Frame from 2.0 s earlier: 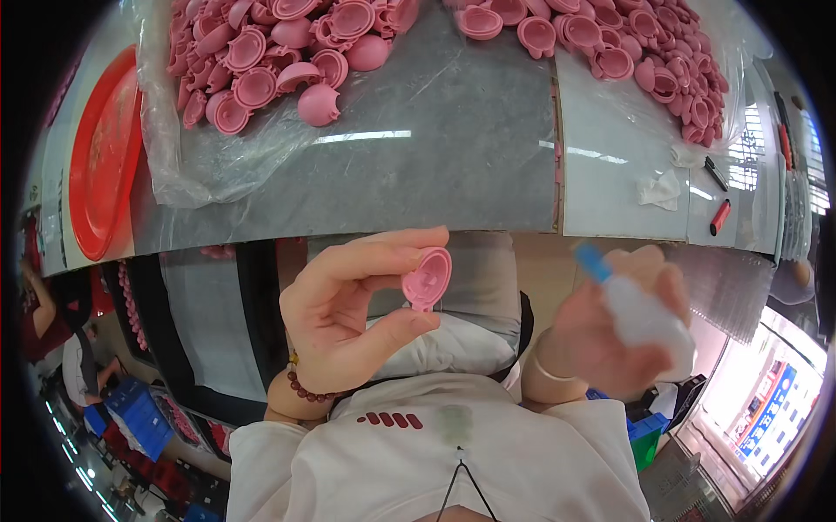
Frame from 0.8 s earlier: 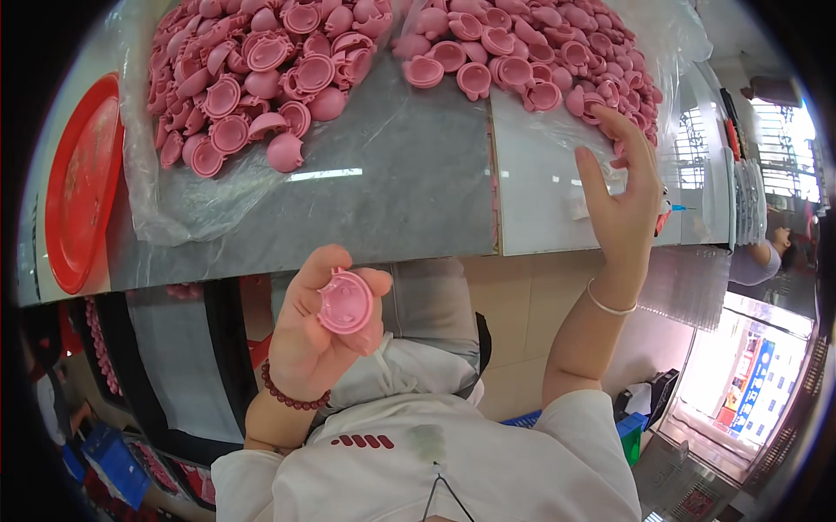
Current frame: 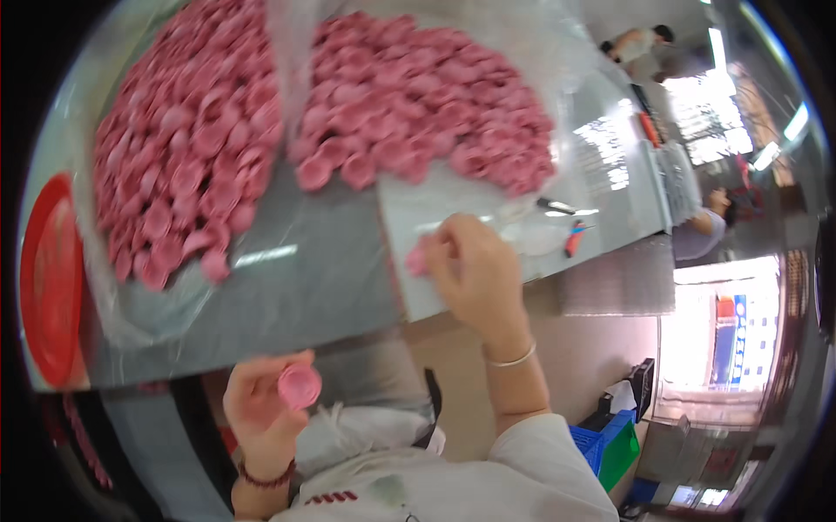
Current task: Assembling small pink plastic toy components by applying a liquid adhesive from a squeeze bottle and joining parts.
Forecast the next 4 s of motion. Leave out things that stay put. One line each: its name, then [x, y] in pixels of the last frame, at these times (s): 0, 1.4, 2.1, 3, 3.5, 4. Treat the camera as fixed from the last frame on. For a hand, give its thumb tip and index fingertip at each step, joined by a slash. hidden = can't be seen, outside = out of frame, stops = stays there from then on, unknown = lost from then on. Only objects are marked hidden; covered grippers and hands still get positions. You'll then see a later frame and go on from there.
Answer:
glue squeeze bottle with blue nozzle: [538, 238] [538, 238] [538, 238] [559, 253] [545, 287] [497, 313]
pink toy back half-shell: [299, 385] [340, 385] [348, 398] [236, 407] [127, 368] [68, 330]
pink toy face half-shell: [421, 257] [351, 391] [355, 402] [239, 411] [129, 371] [69, 334]
left hand: [301, 419]/[273, 359] [360, 420]/[341, 361] [363, 424]/[342, 390] [251, 457]/[235, 380] [73, 300]/[61, 289] [226, 283]/[220, 264]
right hand: [439, 243]/[448, 239] [352, 405]/[354, 384] [348, 450]/[324, 368] [555, 233]/[559, 223] [549, 265]/[547, 250] [499, 307]/[494, 270]

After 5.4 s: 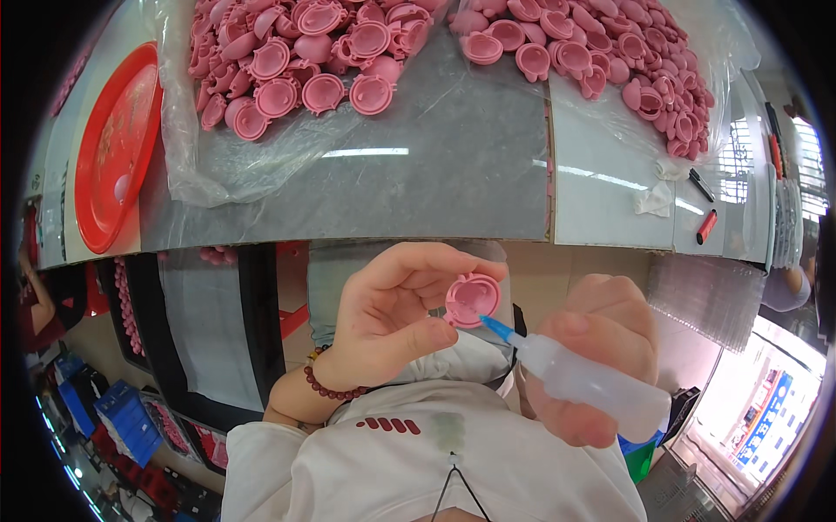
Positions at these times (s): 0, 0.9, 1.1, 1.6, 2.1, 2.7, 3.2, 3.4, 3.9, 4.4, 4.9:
glue squeeze bottle with blue nozzle: [590, 384] [583, 380] [680, 310] [697, 209] stops
pink toy back half-shell: [472, 300] [446, 296] [445, 295] [423, 272] [434, 286] [430, 285] [449, 289] [456, 300] [456, 291] [465, 300] [459, 285]
pink toy face half-shell: hidden hidden hidden hidden hidden [598, 182] [585, 241] [482, 299] [469, 296] [487, 305] [466, 295]
left hand: [459, 345]/[458, 252] [444, 353]/[417, 260] [448, 346]/[427, 269] [437, 319]/[407, 240] [428, 331]/[414, 236] [429, 335]/[416, 240] [445, 339]/[439, 254] [458, 342]/[456, 265] [467, 336]/[460, 253] [466, 339]/[473, 267] [473, 338]/[469, 251]
right hand: [523, 454]/[564, 323] [550, 450]/[558, 334] [703, 348]/[700, 270] [686, 204]/[707, 207] [621, 134]/[642, 100] [607, 192]/[608, 160] [571, 261]/[591, 211] [474, 330]/[494, 266] [465, 316]/[483, 269] [481, 333]/[501, 274] [462, 337]/[487, 270]

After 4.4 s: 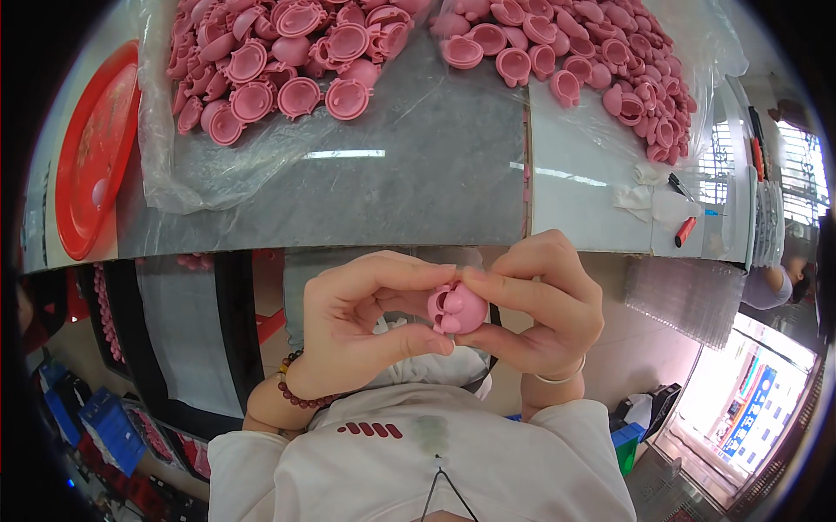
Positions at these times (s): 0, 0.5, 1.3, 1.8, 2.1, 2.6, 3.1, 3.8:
pink toy back half-shell: [440, 305] [431, 290] [411, 302] [448, 327] [460, 336] [446, 301] [440, 271] [443, 310]
pink toy face half-shell: [462, 309] [438, 301] [417, 308] [449, 332] [460, 340] [445, 306] [439, 277] [446, 315]
white tissue: [634, 198] [634, 198] [634, 198] [634, 198] [634, 198] [630, 199] [438, 320] [463, 326]
left hand: [442, 344]/[448, 273] [449, 343]/[443, 256] [434, 353]/[432, 271] [403, 295]/[481, 322] [416, 286]/[487, 323] [397, 306]/[452, 284] [379, 255]/[451, 261] [449, 326]/[452, 282]
right hand: [457, 337]/[476, 278] [438, 341]/[462, 276] [440, 384]/[445, 241] [442, 383]/[444, 295] [459, 396]/[459, 307] [629, 211]/[641, 191] [449, 370]/[443, 366] [478, 388]/[476, 389]

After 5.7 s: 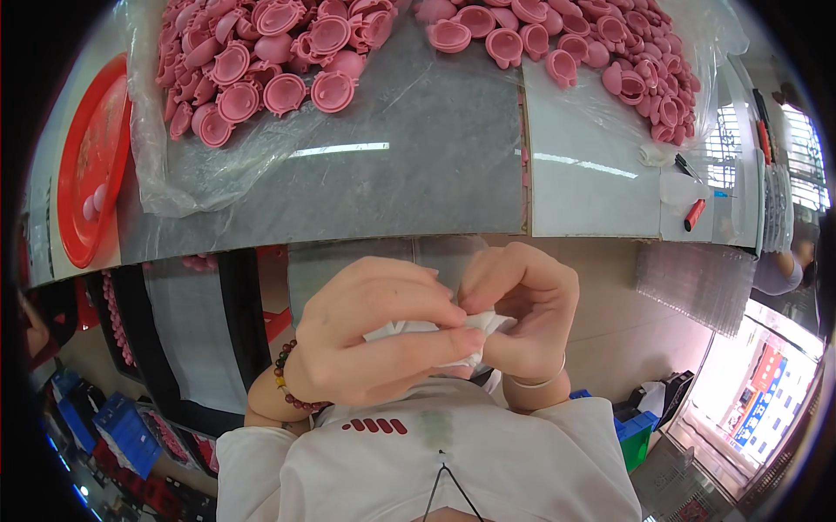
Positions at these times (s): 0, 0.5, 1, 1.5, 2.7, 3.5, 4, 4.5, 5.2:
white tissue: [457, 333] [446, 307] [473, 337] [491, 181] stops
left hand: [463, 361]/[470, 335] [412, 288]/[421, 283] [457, 365]/[460, 338] [443, 180]/[452, 153] [495, 383]/[433, 367] [498, 393]/[448, 366] [501, 397]/[438, 370] stops
right hand: [464, 330]/[478, 302] [448, 340]/[484, 316] [457, 339]/[484, 305] [458, 301]/[509, 263] [490, 387]/[518, 358] [482, 390]/[515, 363] [479, 395]/[512, 365] [471, 392]/[508, 366] [462, 375]/[508, 367]

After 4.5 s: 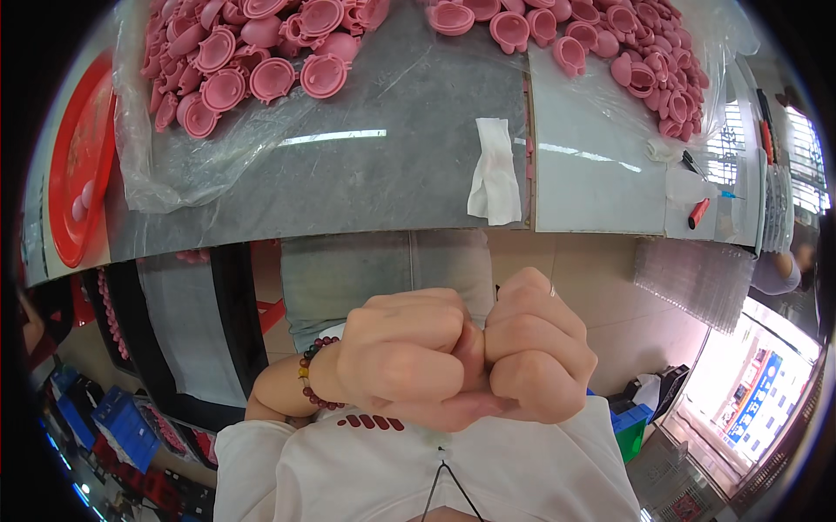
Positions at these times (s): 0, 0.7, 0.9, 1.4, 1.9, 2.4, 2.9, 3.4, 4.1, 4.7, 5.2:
right hand: [470, 395]/[509, 370] [460, 378]/[509, 371] [461, 381]/[508, 370] [462, 383]/[504, 370] [449, 402]/[503, 370] stops

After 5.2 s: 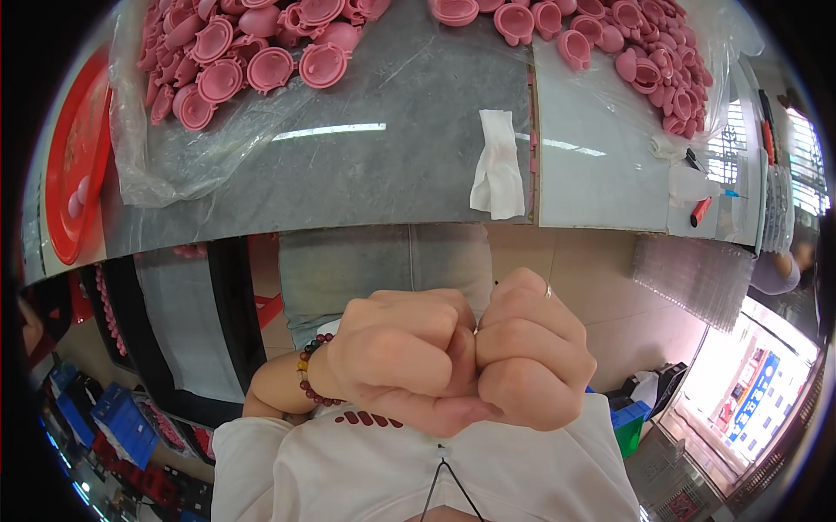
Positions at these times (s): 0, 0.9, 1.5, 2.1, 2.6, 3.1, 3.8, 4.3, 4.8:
glue squeeze bottle with blue nozzle: [692, 185] [692, 185] [692, 185] [692, 185] [692, 185] [692, 185] [692, 185] [692, 185] [727, 233]
pink toy back half-shell: [196, 111] [196, 111] [196, 111] [196, 111] [196, 111] [196, 111] [196, 111] [196, 111] [151, 135]
left hand: [490, 404]/[428, 378] [481, 399]/[425, 376] [485, 394]/[432, 376] [486, 390]/[429, 375] [484, 389]/[429, 375] [484, 372]/[423, 371] [487, 395]/[437, 375] [245, 120]/[232, 77] [155, 146]/[142, 121]
right hand: [459, 362]/[506, 370] [462, 379]/[505, 365] [522, 363]/[512, 363] [495, 331]/[512, 364] [474, 335]/[509, 365] [476, 329]/[507, 365] [476, 331]/[510, 362] [713, 214]/[740, 246] [721, 241]/[714, 202]

